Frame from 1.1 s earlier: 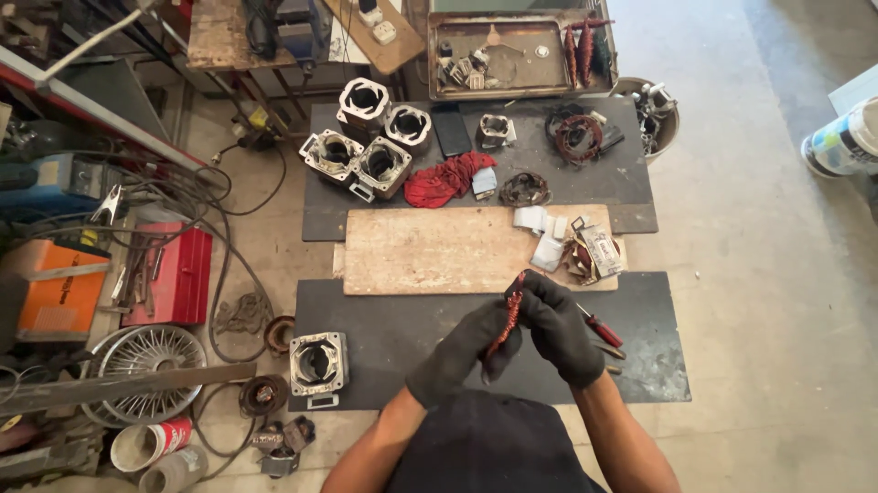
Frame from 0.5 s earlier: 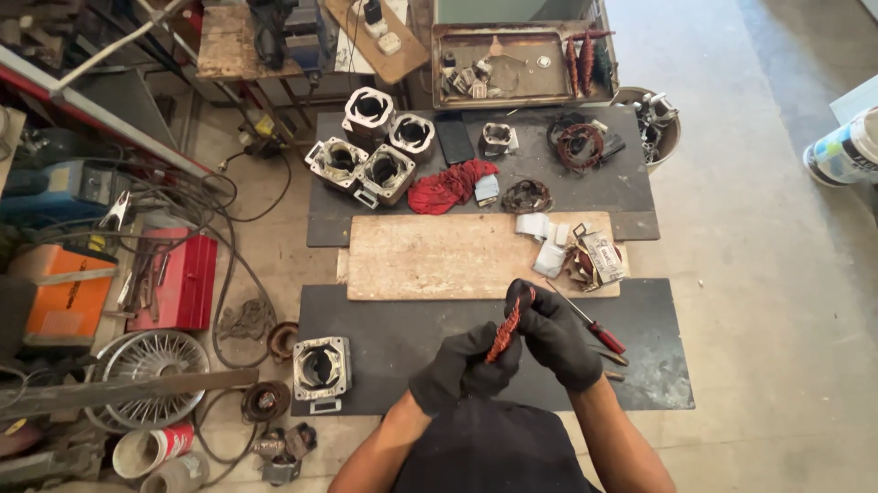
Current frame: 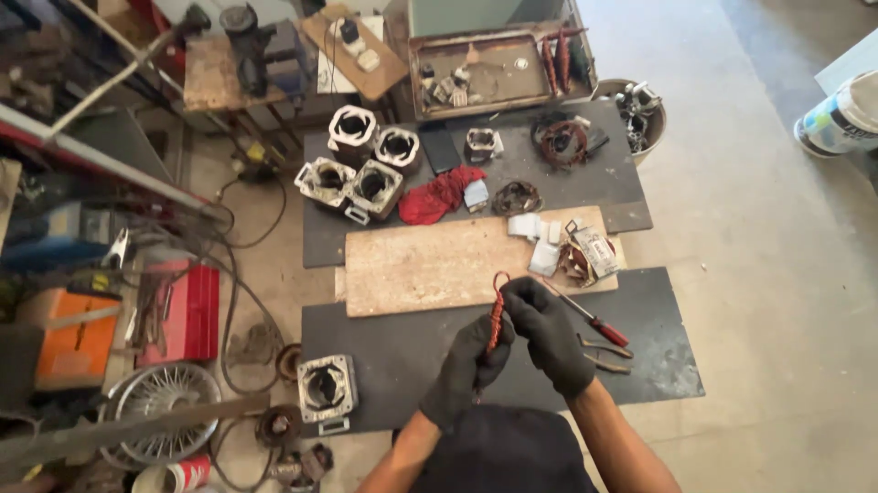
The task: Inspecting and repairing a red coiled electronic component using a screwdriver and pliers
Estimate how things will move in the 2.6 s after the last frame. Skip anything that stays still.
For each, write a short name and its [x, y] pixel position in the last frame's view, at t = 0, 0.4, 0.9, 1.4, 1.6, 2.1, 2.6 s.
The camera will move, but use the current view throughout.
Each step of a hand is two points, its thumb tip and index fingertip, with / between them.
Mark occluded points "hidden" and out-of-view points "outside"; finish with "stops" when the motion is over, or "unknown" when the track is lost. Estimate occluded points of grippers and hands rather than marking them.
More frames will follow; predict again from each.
red twisted copper wire bundle: [497, 319] [540, 317] [618, 308] [632, 361] [641, 396] [707, 441] outside
left hand: [487, 314]/[509, 340] [536, 316]/[547, 341] [606, 317]/[603, 355] [617, 366]/[629, 391] [611, 396]/[614, 427] [676, 455]/[680, 470] outside
right hand: [504, 296]/[504, 302] [546, 312]/[531, 309] [625, 306]/[610, 311] [665, 351]/[644, 348] [694, 384]/[667, 387] [738, 423]/[723, 427] outside

